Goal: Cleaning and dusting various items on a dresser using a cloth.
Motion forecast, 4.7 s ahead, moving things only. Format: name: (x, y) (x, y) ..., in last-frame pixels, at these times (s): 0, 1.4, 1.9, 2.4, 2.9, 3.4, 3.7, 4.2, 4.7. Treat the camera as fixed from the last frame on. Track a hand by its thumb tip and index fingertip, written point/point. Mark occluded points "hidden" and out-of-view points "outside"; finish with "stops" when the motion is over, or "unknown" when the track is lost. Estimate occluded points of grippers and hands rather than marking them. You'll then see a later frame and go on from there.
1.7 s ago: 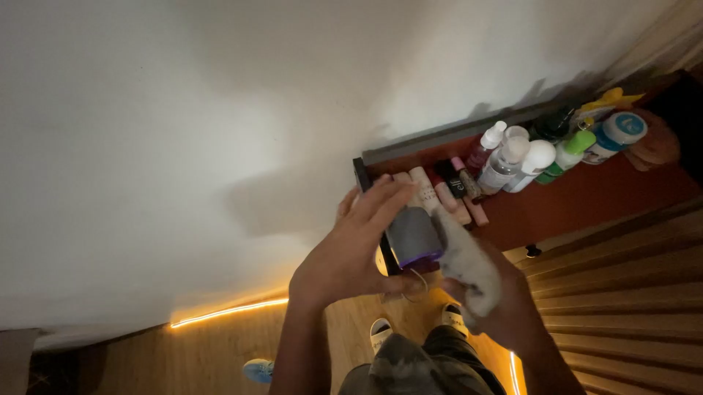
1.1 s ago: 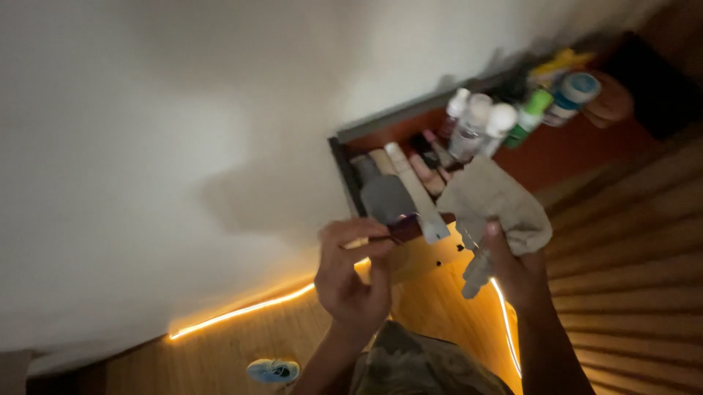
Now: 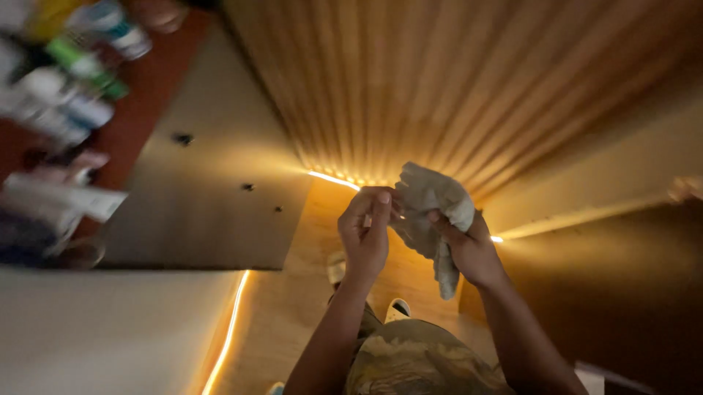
light grey cleaning cloth: (435, 214) outside outside outside (682, 302) (623, 283) (636, 303) (698, 273) outside
keys with blue tag: hidden outside outside outside (681, 254) (604, 267) (616, 263) (621, 284) (626, 274)
left hand: (384, 196)/(396, 198) outside outside outside (661, 222)/(662, 230) (617, 266)/(612, 258) (603, 254)/(601, 253) (602, 263)/(601, 258) (607, 263)/(605, 256)
right hand: (434, 215)/(429, 208) outside outside outside outside (629, 251)/(627, 252) (638, 270)/(628, 266) (666, 306)/(674, 287) outside/(696, 293)

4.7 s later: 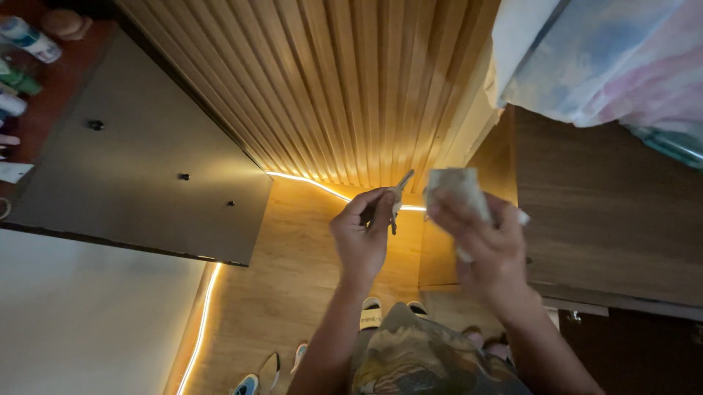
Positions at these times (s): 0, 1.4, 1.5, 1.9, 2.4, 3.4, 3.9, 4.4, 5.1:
light grey cleaning cloth: (459, 197) (429, 235) (418, 249) (425, 248) (439, 257) (436, 265) (400, 280) (288, 282) (217, 256)
keys with blue tag: (397, 202) (408, 222) (401, 205) (406, 235) (406, 229) (378, 241) (358, 260) (179, 260) (86, 233)
left hand: (389, 197)/(391, 191) (407, 200)/(409, 200) (393, 195)/(394, 191) (424, 224)/(417, 214) (403, 231)/(408, 202) (362, 225)/(368, 212) (374, 246)/(370, 237) (228, 243)/(222, 230) (155, 231)/(158, 225)
right hand: (465, 230)/(433, 208) (437, 233)/(434, 204) (424, 244)/(418, 221) (430, 236)/(425, 204) (432, 219)/(437, 209) (440, 247)/(437, 223) (390, 259)/(384, 230) (273, 261)/(265, 251) (197, 236)/(194, 230)

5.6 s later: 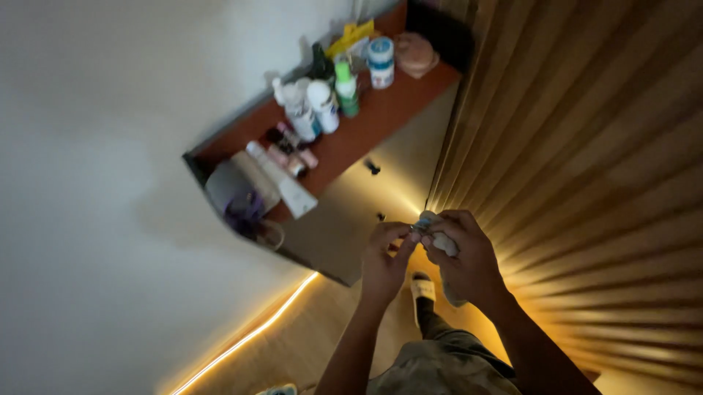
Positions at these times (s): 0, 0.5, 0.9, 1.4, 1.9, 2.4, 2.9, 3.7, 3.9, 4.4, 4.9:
light grey cleaning cloth: (445, 247) (438, 171) (431, 162) (431, 162) (435, 167) (444, 181) (459, 217) (614, 389) outside outside outside
keys with blue tag: (421, 226) (366, 71) (368, 65) (366, 63) (369, 51) outside stops
left hand: (415, 236)/(411, 229) (359, 136)/(354, 135) (361, 138)/(355, 137) (382, 138)/(370, 123) (386, 137)/(365, 117) (402, 154)/(391, 138) (449, 214)/(450, 210) outside/(658, 375) outside outside outside
right hand: (425, 245)/(432, 230) (425, 170)/(430, 165) (420, 166)/(422, 161) (418, 168)/(422, 163) (425, 178)/(425, 167) (434, 187)/(446, 158) (478, 218)/(475, 212) outside/(634, 344) outside outside outside

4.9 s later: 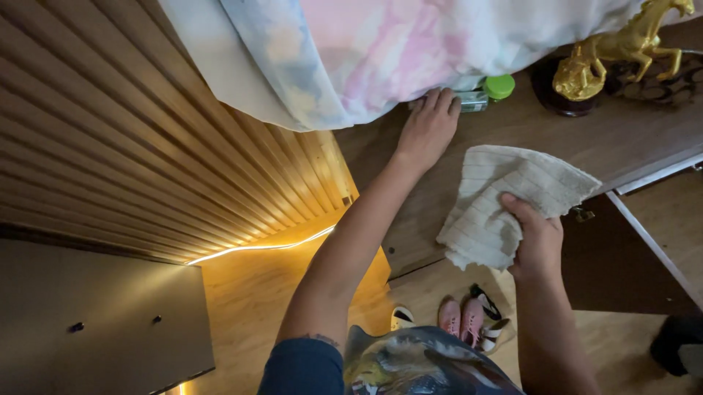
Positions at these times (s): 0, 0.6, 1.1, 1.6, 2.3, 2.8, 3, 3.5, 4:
light grey cleaning cloth: (507, 200) (504, 198) (244, 240) (242, 269) (248, 275) (209, 273) (221, 266) (205, 293) (190, 306)
clear green spray bottle: (466, 102) (405, 161) (275, 211) (180, 258) (203, 269) (217, 276) (218, 275) (193, 261) (185, 260)
left hand: (449, 120)/(454, 99) (400, 165)/(389, 142) (256, 219)/(271, 205) (162, 256)/(174, 249) (167, 259)/(206, 246) (218, 282)/(213, 264) (219, 276)/(213, 261) (166, 265)/(190, 248) (156, 262)/(175, 239)
right hand: (507, 198)/(511, 176) (511, 196)/(504, 186) (235, 275)/(266, 209) (244, 266)/(239, 233) (242, 269)/(237, 263) (211, 250)/(206, 231) (224, 245)/(219, 230) (219, 298)/(193, 282) (206, 313)/(181, 299)

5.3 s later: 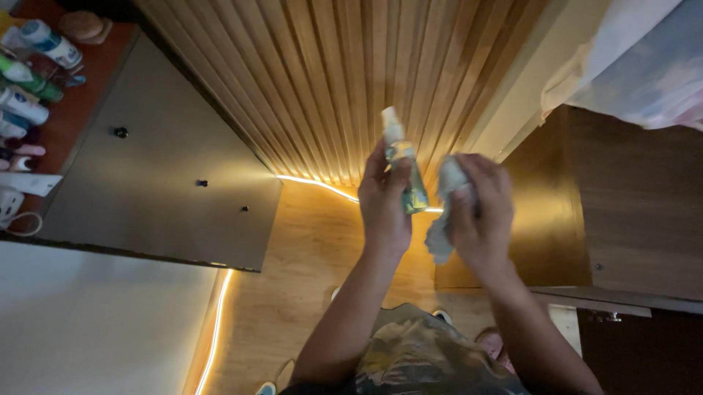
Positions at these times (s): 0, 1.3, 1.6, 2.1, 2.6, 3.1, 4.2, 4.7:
light grey cleaning cloth: (448, 206) (428, 223) (444, 215) (378, 255) (329, 236) (269, 252) (249, 144) (170, 100)
clear green spray bottle: (403, 167) (420, 196) (420, 234) (342, 187) (283, 199) (214, 214) (162, 153) (130, 117)
left hand: (405, 164)/(391, 139) (395, 200)/(413, 180) (421, 207)/(427, 192) (347, 180)/(357, 176) (270, 187)/(294, 173) (200, 205)/(229, 189) (162, 159)/(178, 143) (149, 112)/(168, 105)
right hand: (460, 186)/(459, 159) (424, 215)/(415, 178) (447, 168)/(430, 165) (381, 233)/(372, 202) (338, 238)/(321, 202) (273, 238)/(260, 219) (244, 128)/(235, 127) (169, 90)/(132, 84)

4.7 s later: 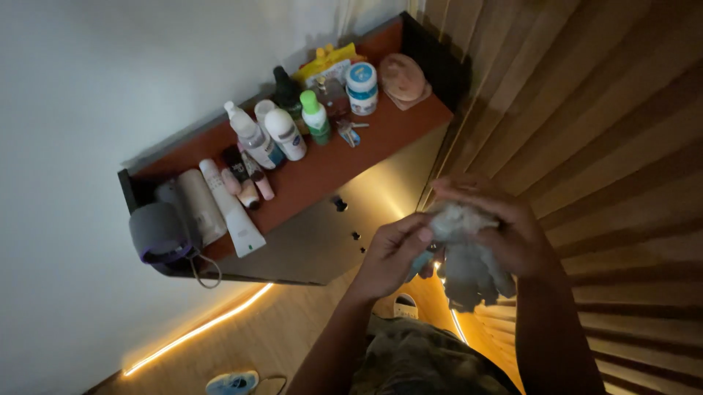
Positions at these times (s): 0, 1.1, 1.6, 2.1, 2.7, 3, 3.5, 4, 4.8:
light grey cleaning cloth: (468, 250) (357, 161) (361, 152) (362, 133) (372, 141) (379, 161) (440, 223) (521, 391) outside
clear green spray bottle: (423, 258) (322, 118) (331, 111) (341, 91) (356, 78) (356, 78) (356, 78) (356, 78) hidden
left hand: (429, 230)/(447, 226) (341, 127)/(327, 109) (341, 136)/(325, 115) (344, 135)/(337, 114) (358, 137)/(353, 119) (371, 126)/(378, 116) (443, 224)/(433, 165) (532, 376)/(542, 373) outside
right hand: (473, 229)/(445, 188) (352, 168)/(350, 128) (354, 152)/(354, 131) (354, 129)/(361, 114) (374, 145)/(374, 117) (380, 168)/(384, 110) (489, 208)/(478, 187) (548, 390)/(556, 377) outside

